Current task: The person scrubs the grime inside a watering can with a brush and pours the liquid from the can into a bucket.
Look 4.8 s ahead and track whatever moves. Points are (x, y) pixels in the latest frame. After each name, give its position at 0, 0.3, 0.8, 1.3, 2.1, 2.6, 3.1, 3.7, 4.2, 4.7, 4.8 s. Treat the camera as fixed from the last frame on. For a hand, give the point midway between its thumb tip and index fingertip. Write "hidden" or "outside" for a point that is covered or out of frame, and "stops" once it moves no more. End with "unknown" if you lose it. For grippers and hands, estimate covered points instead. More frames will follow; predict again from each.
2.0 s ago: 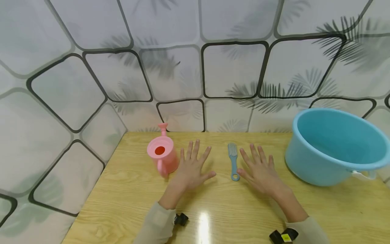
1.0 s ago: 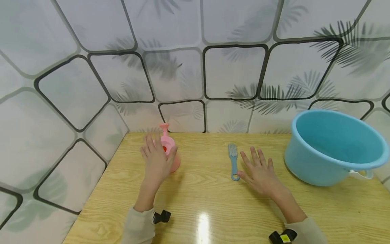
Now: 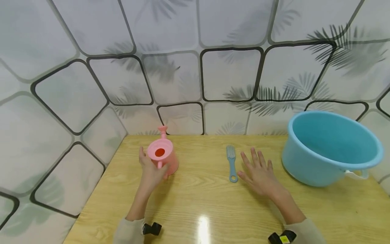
pink watering can: (163, 154) (163, 152) (161, 140) (161, 137) (161, 146) (161, 145) (162, 144) (160, 145) (164, 145) stops
left hand: (154, 155) (157, 156) (162, 151) (163, 149) (164, 156) (165, 156) (165, 158) (164, 157) (167, 155) (170, 150) (170, 149)

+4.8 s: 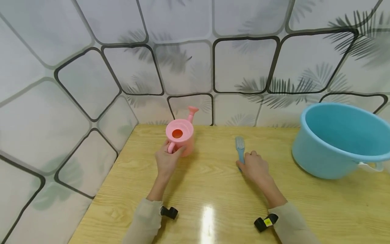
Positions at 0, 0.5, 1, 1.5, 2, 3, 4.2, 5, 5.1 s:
pink watering can: (180, 136) (179, 133) (186, 132) (189, 138) (185, 136) (191, 138) (201, 132) (211, 139) (212, 139)
blue scrub brush: (241, 153) (244, 153) (246, 152) (246, 155) (245, 154) (248, 135) (246, 131) (242, 146) (242, 145)
left hand: (182, 143) (182, 144) (187, 144) (188, 150) (186, 147) (190, 149) (201, 140) (207, 156) (208, 156)
right hand: (241, 163) (247, 162) (251, 166) (251, 166) (251, 162) (254, 147) (256, 143) (255, 150) (255, 148)

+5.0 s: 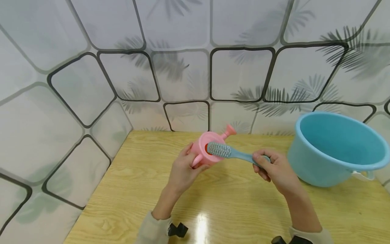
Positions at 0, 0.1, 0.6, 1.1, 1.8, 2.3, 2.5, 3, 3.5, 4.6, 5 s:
pink watering can: (208, 147) (208, 147) (211, 151) (214, 151) (214, 152) (217, 154) (217, 154) (216, 152) (215, 153) (219, 155) (223, 159)
blue scrub brush: (239, 155) (239, 154) (242, 153) (242, 153) (237, 158) (227, 162) (226, 162) (222, 159) (223, 164) (229, 161) (226, 165)
left hand: (204, 165) (205, 164) (205, 169) (206, 170) (208, 171) (210, 172) (210, 172) (209, 170) (210, 172) (212, 174) (216, 179)
right hand: (252, 159) (252, 157) (253, 152) (252, 151) (245, 158) (233, 163) (230, 163) (225, 162) (226, 169) (239, 163) (233, 166)

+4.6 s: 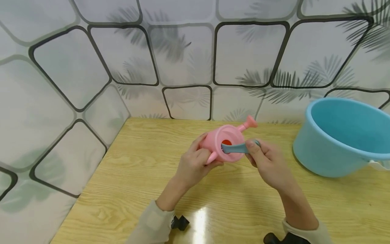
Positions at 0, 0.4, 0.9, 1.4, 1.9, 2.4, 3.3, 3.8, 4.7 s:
left hand: (215, 163) (220, 168) (219, 167) (219, 166) (220, 166) (220, 167) (218, 166) (221, 166) (221, 168)
right hand: (246, 151) (239, 154) (240, 154) (245, 152) (248, 151) (246, 151) (248, 156) (239, 158) (240, 158)

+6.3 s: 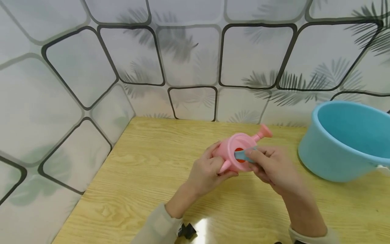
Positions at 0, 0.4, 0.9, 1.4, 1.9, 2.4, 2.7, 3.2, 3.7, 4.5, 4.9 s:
right hand: (249, 160) (255, 158) (255, 156) (253, 156) (254, 155) (251, 155) (255, 154) (255, 155) (256, 155) (249, 158) (254, 159)

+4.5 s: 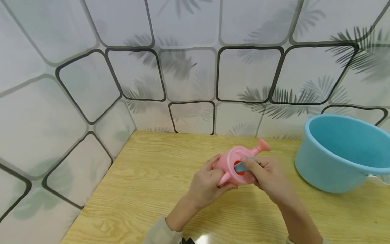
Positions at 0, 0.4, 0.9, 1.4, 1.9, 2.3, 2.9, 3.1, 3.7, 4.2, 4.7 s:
left hand: (229, 184) (228, 184) (227, 183) (227, 182) (227, 183) (227, 183) (226, 181) stops
right hand: (246, 168) (251, 169) (255, 167) (255, 166) (257, 166) (253, 167) (251, 168) (253, 171) (248, 164) (250, 163) (249, 159)

